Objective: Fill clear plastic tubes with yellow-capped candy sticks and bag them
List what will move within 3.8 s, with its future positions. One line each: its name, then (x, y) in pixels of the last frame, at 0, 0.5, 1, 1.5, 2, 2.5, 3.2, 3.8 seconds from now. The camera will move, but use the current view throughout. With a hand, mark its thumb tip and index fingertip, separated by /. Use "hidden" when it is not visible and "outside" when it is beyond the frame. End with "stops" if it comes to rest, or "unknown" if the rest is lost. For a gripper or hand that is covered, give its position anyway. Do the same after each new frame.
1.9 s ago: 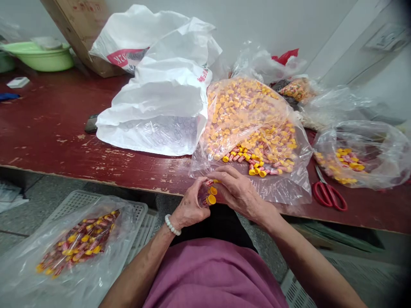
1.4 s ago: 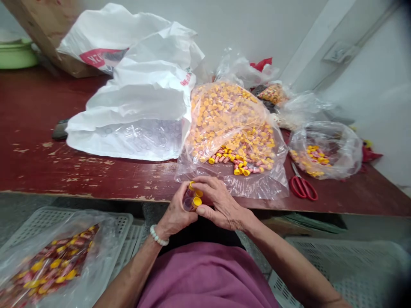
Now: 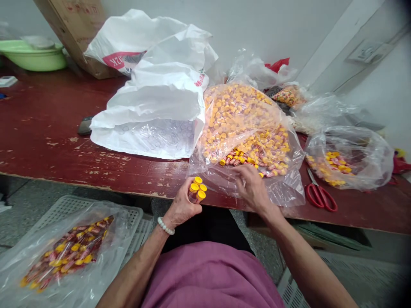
bunch of clear plastic tubes: (196, 192) (199, 191) (196, 196) (175, 205) (112, 234) (60, 262) hidden hidden
left hand: (201, 207)/(203, 185) (204, 207)/(206, 185) (204, 210)/(206, 188) (188, 222)/(188, 213) (120, 234)/(120, 227) (64, 249)/(63, 248) (123, 182)/(127, 172) (135, 151)/(143, 142)
right hand: (236, 178)/(228, 171) (212, 184)/(210, 179) (197, 214)/(197, 197) (173, 235)/(170, 198) (145, 241)/(134, 213) (157, 188)/(146, 182) (168, 150)/(167, 139) (176, 160)/(173, 151)

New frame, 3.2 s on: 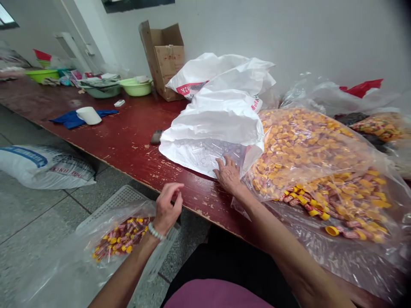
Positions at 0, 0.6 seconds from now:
left hand: (180, 193)/(184, 186) (188, 164)/(195, 158)
right hand: (217, 169)/(218, 159) (223, 181)/(222, 172)

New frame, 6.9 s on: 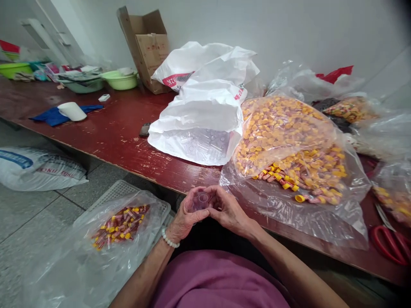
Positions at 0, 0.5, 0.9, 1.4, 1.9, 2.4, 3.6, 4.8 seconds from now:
bunch of clear plastic tubes: (200, 200) (220, 206) (218, 207) (223, 207) (230, 210) (228, 209) (230, 216) (230, 222)
yellow-capped candy stick: hidden hidden hidden (289, 185) (250, 203) (234, 209) (240, 216) hidden
left hand: (210, 211)/(205, 190) (232, 218)/(225, 195) (228, 216)/(222, 196) (236, 218)/(230, 197) (244, 224)/(238, 202) (240, 222)/(234, 199) (241, 229)/(242, 207) (240, 238)/(242, 212)
right hand: (207, 210)/(205, 194) (219, 215)/(222, 192) (233, 213)/(231, 191) (303, 197)/(291, 188) (248, 206)/(246, 196) (241, 219)/(240, 202) (257, 216)/(245, 202) (244, 208)/(245, 199)

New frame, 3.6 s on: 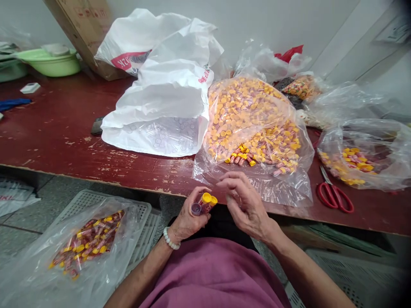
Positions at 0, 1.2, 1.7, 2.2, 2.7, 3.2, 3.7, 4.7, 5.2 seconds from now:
bunch of clear plastic tubes: (202, 205) (202, 211) (200, 205) (198, 206) (198, 205) (204, 203) (205, 208) (178, 214) (75, 254)
yellow-capped candy stick: hidden hidden hidden hidden hidden (242, 152) (212, 208) hidden hidden
left hand: (212, 216)/(212, 194) (213, 225)/(212, 199) (209, 218)/(209, 202) (207, 214)/(205, 204) (207, 212)/(205, 202) (217, 216)/(210, 193) (217, 216)/(217, 199) (193, 223)/(189, 219) (91, 228)/(87, 239)
right hand: (224, 201)/(210, 190) (210, 196)/(211, 186) (208, 221)/(206, 186) (198, 227)/(198, 194) (208, 209)/(207, 177) (243, 157)/(242, 151) (217, 212)/(203, 203) (174, 235)/(165, 209) (158, 233)/(142, 217)

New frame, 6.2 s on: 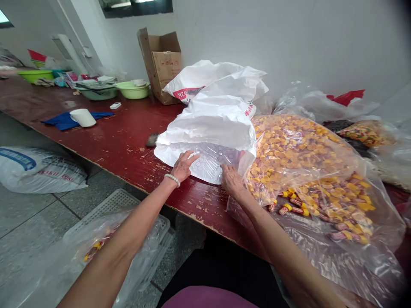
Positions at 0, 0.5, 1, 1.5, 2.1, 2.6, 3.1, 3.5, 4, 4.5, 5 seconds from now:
bunch of clear plastic tubes: hidden (194, 163) (198, 175) (214, 198) (224, 205) (223, 210) (226, 215) (226, 215) (234, 218) stops
yellow-capped candy stick: hidden hidden hidden hidden hidden (246, 214) (236, 217) (235, 215) (243, 220) (242, 219) (241, 217)
yellow-capped candy stick: hidden hidden hidden hidden hidden hidden hidden hidden (262, 213) (236, 213) (233, 212)
left hand: (186, 167)/(198, 159) (190, 167)/(200, 164) (200, 182)/(202, 174) (219, 206)/(220, 192) (237, 215)/(232, 203) (231, 218)/(231, 208) (233, 226)/(232, 216) (235, 227)/(232, 215) (240, 229)/(239, 219) (243, 229)/(237, 220) (239, 228)/(236, 217)
right hand: (228, 175)/(220, 167) (230, 193)/(229, 184) (223, 205)/(225, 194) (221, 206)/(218, 192) (287, 211)/(280, 204) (252, 219)/(242, 212) (254, 222)/(243, 215) (278, 205)/(276, 199) (259, 213)/(261, 209) (243, 228)/(240, 216) (271, 198)/(270, 198)

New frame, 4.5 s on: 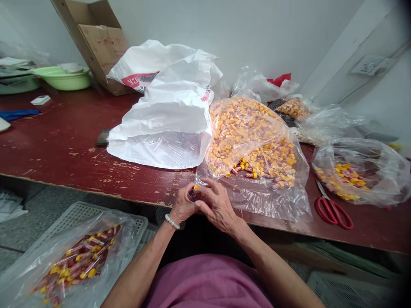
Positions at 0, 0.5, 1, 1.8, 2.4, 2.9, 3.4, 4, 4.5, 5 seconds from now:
bunch of clear plastic tubes: (194, 193) (196, 192) (197, 192) (197, 193) (196, 192) (193, 190) (203, 212) (180, 216) (105, 253) (72, 269)
yellow-capped candy stick: hidden hidden hidden (237, 169) (200, 186) hidden hidden hidden hidden hidden
left hand: (206, 200)/(200, 194) (203, 200)/(200, 192) (206, 199)/(201, 193) (203, 199)/(199, 191) (204, 198)/(201, 188) (202, 195)/(200, 192) (210, 214)/(209, 209) (192, 227)/(192, 218) (120, 242)/(117, 242) (80, 255)/(73, 258)
right hand: (202, 198)/(200, 189) (229, 170)/(229, 170) (207, 196)/(201, 185) (234, 171)/(233, 167) (199, 190)/(199, 184) (193, 197)/(191, 191) (184, 177)/(186, 161) (180, 234)/(174, 206) (171, 246)/(159, 232) (172, 205)/(161, 203)

